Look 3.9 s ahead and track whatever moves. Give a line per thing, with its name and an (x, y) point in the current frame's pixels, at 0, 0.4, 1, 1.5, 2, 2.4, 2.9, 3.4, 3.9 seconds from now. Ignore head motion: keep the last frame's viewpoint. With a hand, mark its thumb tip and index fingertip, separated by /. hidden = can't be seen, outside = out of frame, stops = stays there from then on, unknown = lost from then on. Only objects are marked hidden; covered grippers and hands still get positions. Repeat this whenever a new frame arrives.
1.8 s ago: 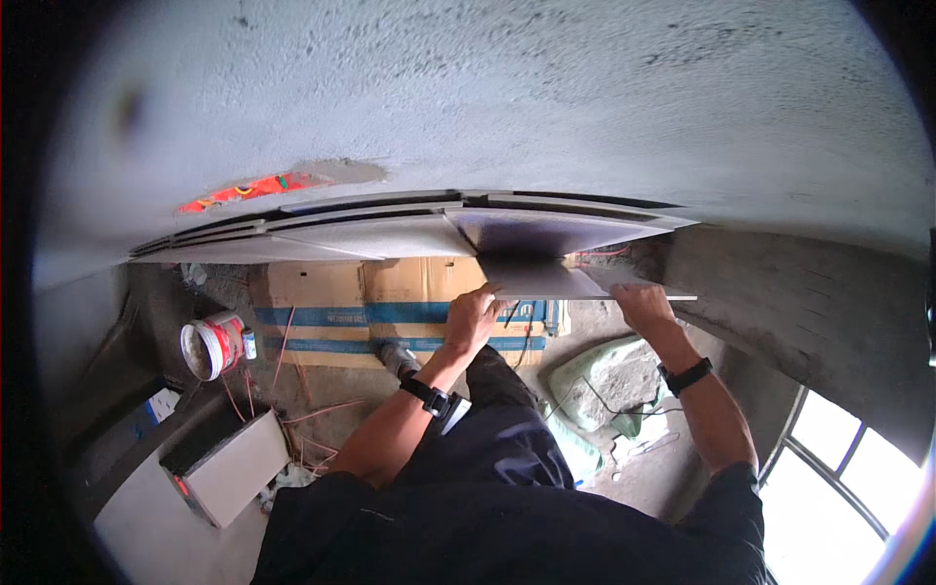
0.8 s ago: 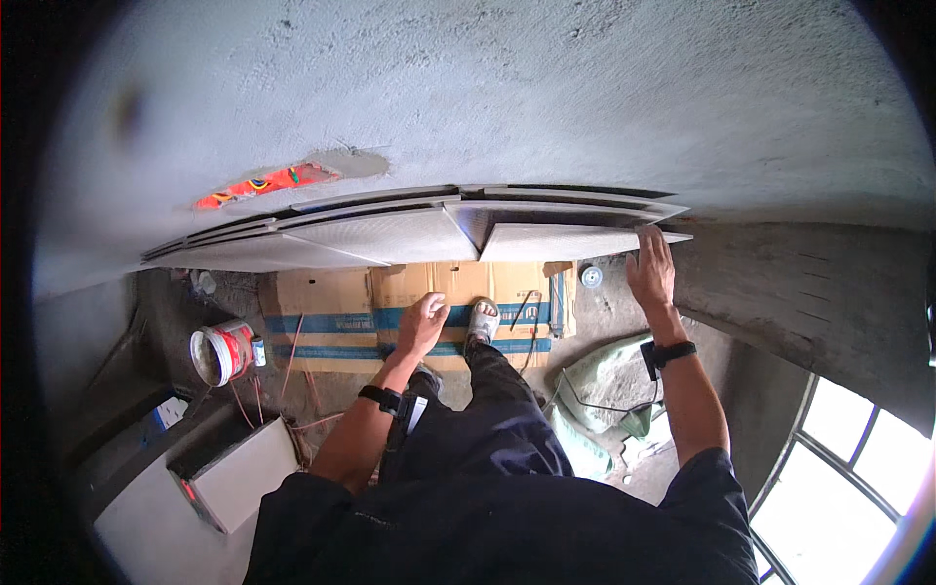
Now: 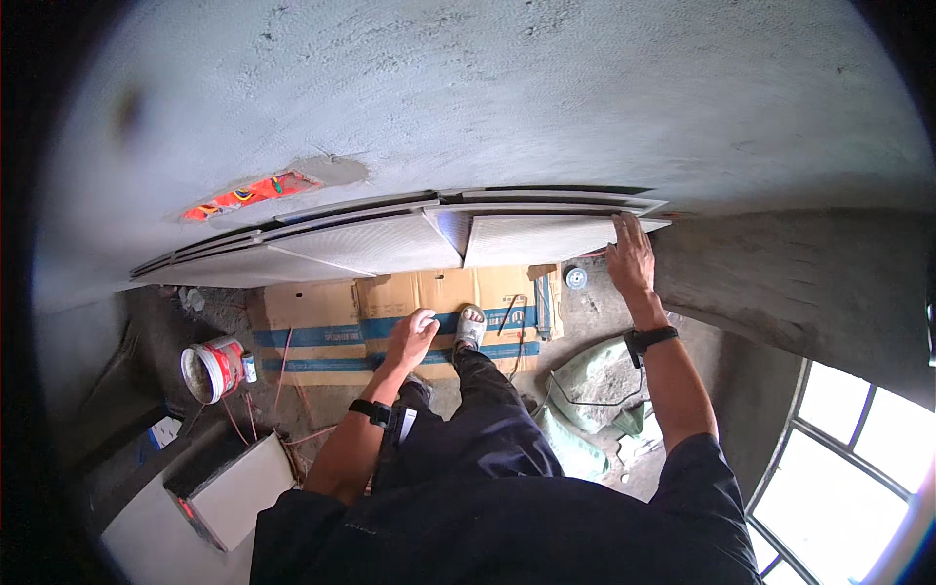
large gray ceramic tile: (548, 238) (554, 249) (559, 263) (573, 261) (553, 261) (547, 256) (543, 255) (510, 246) (502, 247)
left hand: (436, 322)/(432, 314) (464, 292)/(460, 257) (488, 270)/(521, 237) (484, 271)/(518, 233) (469, 277)/(496, 234) (463, 270)/(486, 228) (490, 284)/(478, 234) (453, 274)/(442, 233) (440, 275)/(433, 236)
right hand: (613, 245)/(618, 216) (613, 262)/(619, 234) (571, 359)/(579, 342) (570, 398)/(573, 391) (579, 387)/(577, 382) (611, 377)/(611, 372) (611, 339)/(607, 336) (606, 350)/(605, 349) (590, 339)/(588, 338)

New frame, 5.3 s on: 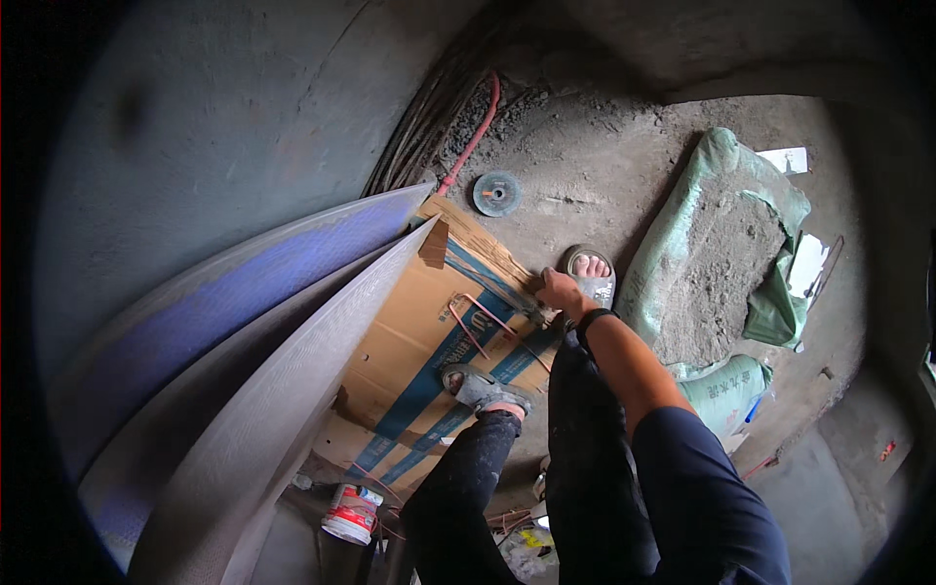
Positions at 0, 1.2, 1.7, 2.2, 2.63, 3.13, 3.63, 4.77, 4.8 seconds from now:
large gray ceramic tile: (275, 407) (265, 431) (274, 435) (233, 425) (228, 422) (222, 426) (226, 425) (214, 413) (214, 415)
small brown cardboard scrap: (541, 300) (589, 212) (641, 519) hidden hidden hidden hidden hidden hidden
left hand: outside (241, 576)/outside (262, 580)/(203, 574) (235, 579)/(173, 567) (230, 575)/(168, 560) (224, 574)/(162, 562) (223, 571)/(164, 555) (204, 553)/(149, 543) (203, 554)/(149, 544)
right hand: (541, 292)/(546, 283) (605, 215)/(607, 210) (659, 485)/(634, 475) unknown

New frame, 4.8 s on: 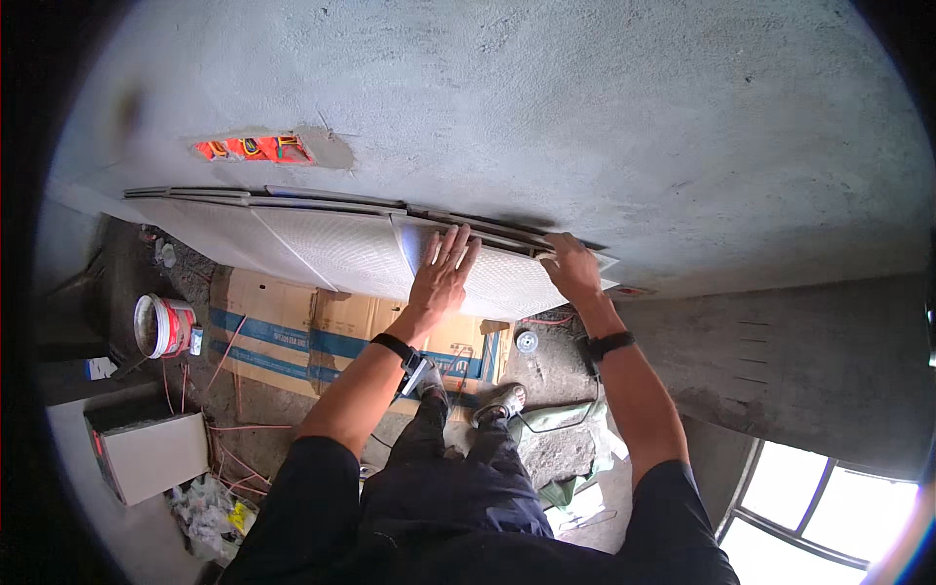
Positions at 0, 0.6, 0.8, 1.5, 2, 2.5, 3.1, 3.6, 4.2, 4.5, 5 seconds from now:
left hand: (455, 276)/(475, 239) (475, 287)/(497, 256) (475, 286)/(498, 254) (334, 416)/(328, 414) (345, 524)/(342, 526) (328, 522)/(329, 524) (284, 523)/(284, 521) (276, 561)/(273, 559) (197, 510)/(195, 506) (165, 467)/(164, 464) (143, 459)/(140, 457)

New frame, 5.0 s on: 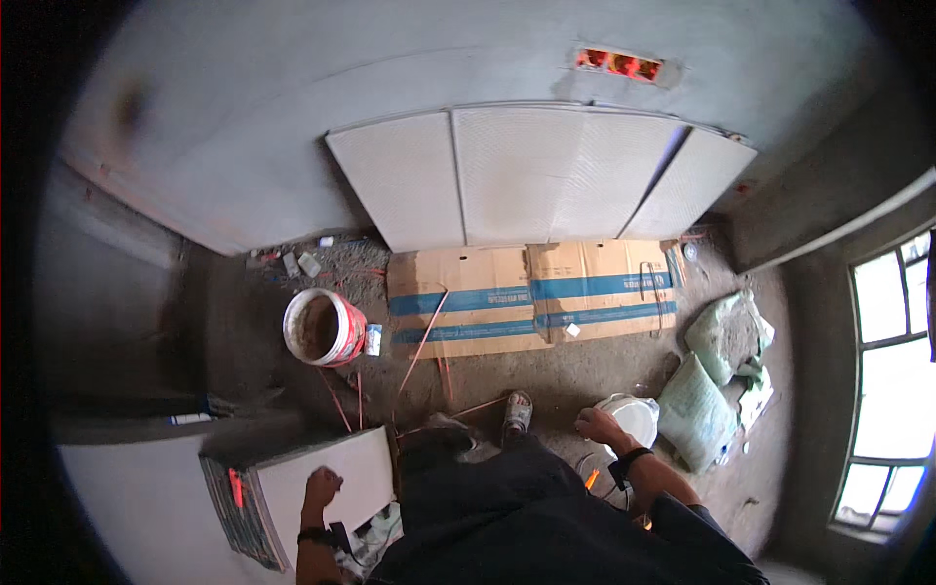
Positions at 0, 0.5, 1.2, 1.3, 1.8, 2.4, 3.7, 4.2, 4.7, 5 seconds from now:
left hand: (342, 482)/(333, 481) (327, 444)/(322, 450) (323, 480)/(320, 487) (323, 481)/(320, 488) (320, 467)/(318, 469) (326, 470)/(323, 471) (331, 477)/(329, 476) stops
right hand: (577, 423)/(582, 423) (601, 444)/(602, 447) (584, 433)/(587, 437) (584, 431)/(587, 435) (570, 428)/(574, 429) (573, 435)/(577, 437) stops

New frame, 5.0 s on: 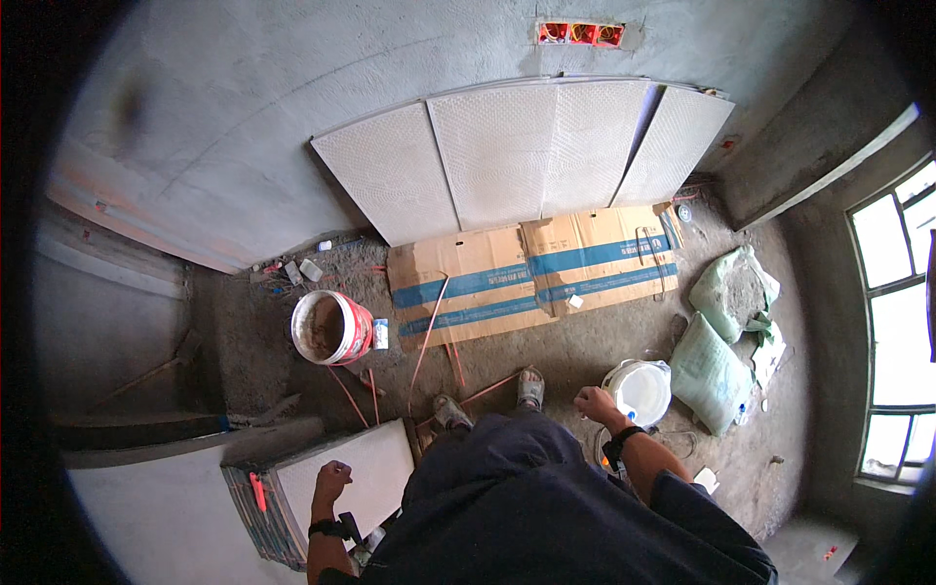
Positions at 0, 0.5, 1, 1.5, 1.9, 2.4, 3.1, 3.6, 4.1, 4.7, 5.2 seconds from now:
left hand: (347, 469)/(346, 471) (350, 470)/(348, 471) (348, 460)/(347, 461) (352, 464)/(351, 465) (355, 464)/(353, 465) (355, 464)/(354, 465) (356, 464)/(355, 465) (354, 464)/(353, 464) (340, 464)/(337, 466) (391, 378)/(383, 380) (415, 444)/(405, 445)
right hand: (577, 400)/(581, 403) (575, 401)/(581, 404) (577, 406)/(581, 409) (575, 399)/(579, 402) (573, 400)/(578, 400) (573, 403)/(576, 405) (572, 401)/(576, 402) (572, 402)/(575, 404) (579, 409)/(582, 411) (613, 488)/(616, 493) (603, 470)/(610, 469)

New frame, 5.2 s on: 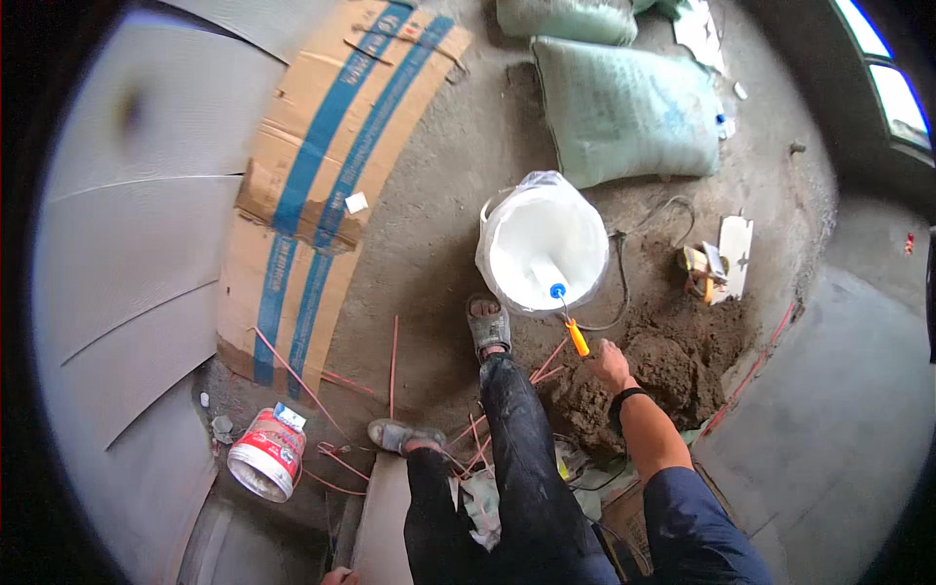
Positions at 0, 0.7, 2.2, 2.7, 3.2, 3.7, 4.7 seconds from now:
white plastic-lined bucket: (543, 246) (543, 246) (543, 246) (542, 245) (514, 241) (372, 215) (311, 224)
paint roller with orange handle: (566, 316) (561, 290) (523, 242) (567, 266) (545, 267) (398, 245) (307, 251)
left hand: (353, 577)/(354, 576) (356, 538)/(359, 540) (400, 417)/(399, 416) (518, 290)/(500, 281) (490, 286)/(480, 280) (372, 270)/(368, 261) (335, 417)/(334, 400)
right hand: (588, 365)/(598, 349) (581, 345)/(589, 336) (548, 265)/(549, 257) (596, 319)/(606, 307) (586, 322)/(599, 313) (472, 299)/(484, 282) (363, 281)/(384, 275)

